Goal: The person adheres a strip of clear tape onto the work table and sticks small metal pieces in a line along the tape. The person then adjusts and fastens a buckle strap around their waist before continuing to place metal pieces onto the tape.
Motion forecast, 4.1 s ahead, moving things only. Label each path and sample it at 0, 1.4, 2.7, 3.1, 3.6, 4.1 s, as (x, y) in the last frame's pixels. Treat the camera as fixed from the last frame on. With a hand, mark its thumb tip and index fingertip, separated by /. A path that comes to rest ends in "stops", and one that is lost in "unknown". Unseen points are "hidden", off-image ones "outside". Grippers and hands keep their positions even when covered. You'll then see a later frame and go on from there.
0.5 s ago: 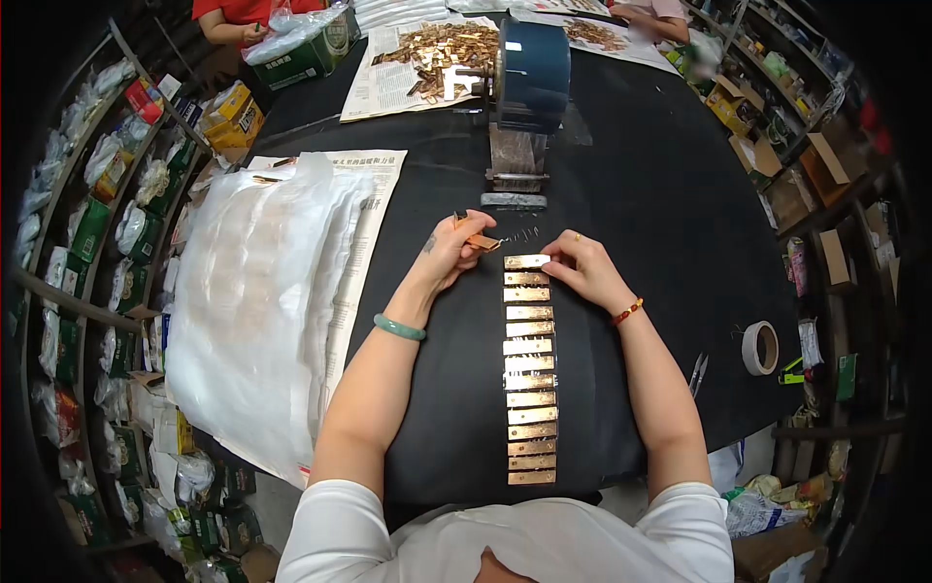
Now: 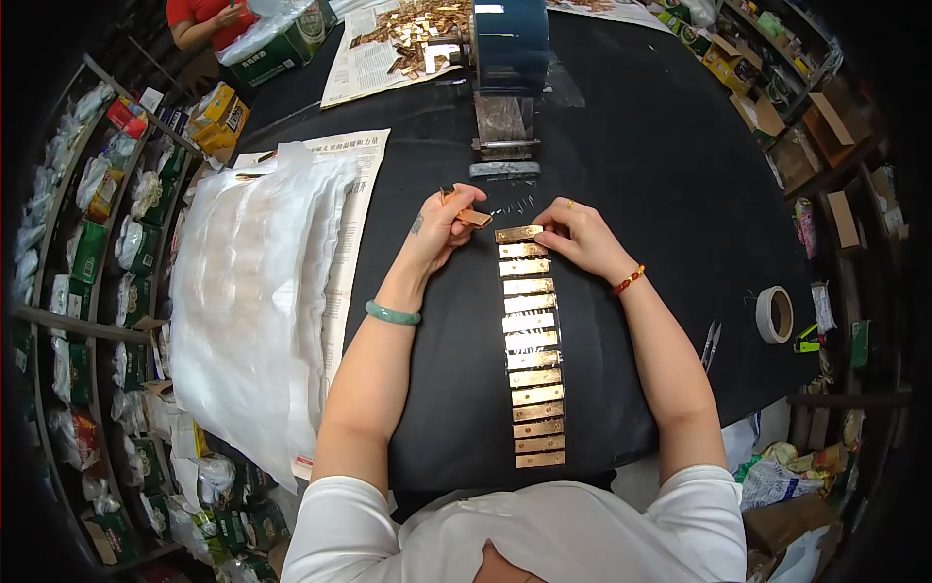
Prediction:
copper rectangular metal piece: (473, 219) (500, 227) (516, 218) stops
copper rectangular metal piece: (447, 194) (465, 200) (477, 211) (492, 207) (509, 203) (514, 203)
left hand: (470, 191)/(481, 200) (486, 201)/(492, 210) (486, 212)/(495, 212) (488, 206)/(499, 195) (486, 199)/(491, 184) (472, 207)/(486, 197)
right hand: (540, 237)/(539, 233) (540, 232)/(534, 221) (539, 219)/(537, 213) (537, 214)/(531, 202) (531, 208)/(527, 199) (537, 205)/(535, 199)

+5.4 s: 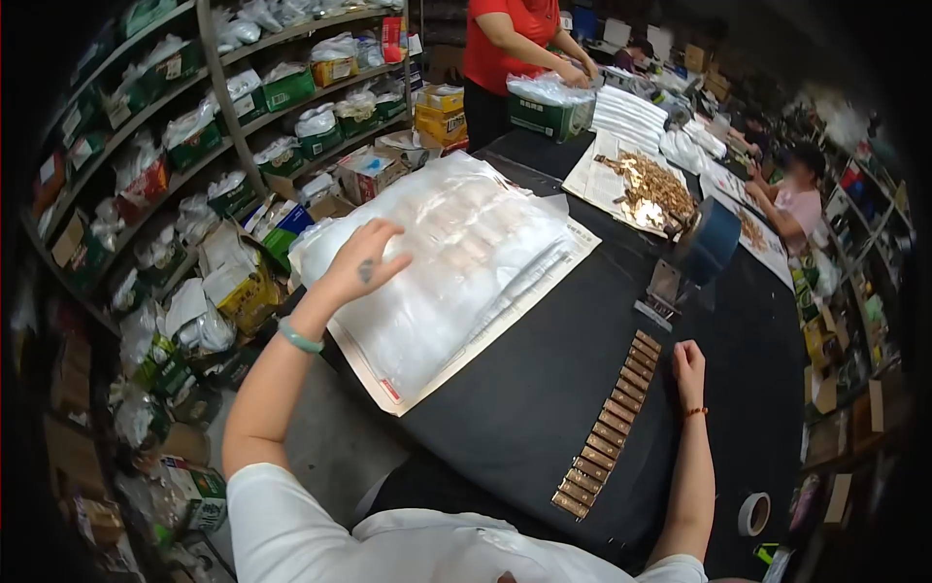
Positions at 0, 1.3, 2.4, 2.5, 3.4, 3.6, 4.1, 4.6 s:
copper rectangular metal piece: (501, 181) (530, 174) (673, 320) (672, 323) (654, 326) stops
thin white foam sheet: (422, 255) (413, 250) (521, 220) (480, 243) (407, 253) (394, 257) (413, 264) (401, 258)
left hand: (410, 254)/(409, 232) (487, 250)/(475, 220) (630, 260)/(648, 234) (525, 168)/(512, 128) (446, 222)/(436, 223) (446, 224)/(433, 224) (426, 207)/(419, 196) (370, 315)/(373, 299)
right hand: (677, 345)/(674, 352) (523, 161)/(516, 170) (680, 324)/(675, 320) (679, 328)/(674, 324) (658, 333)/(658, 329) (657, 334)/(658, 329) (663, 335)/(664, 328) (518, 262)/(531, 233)

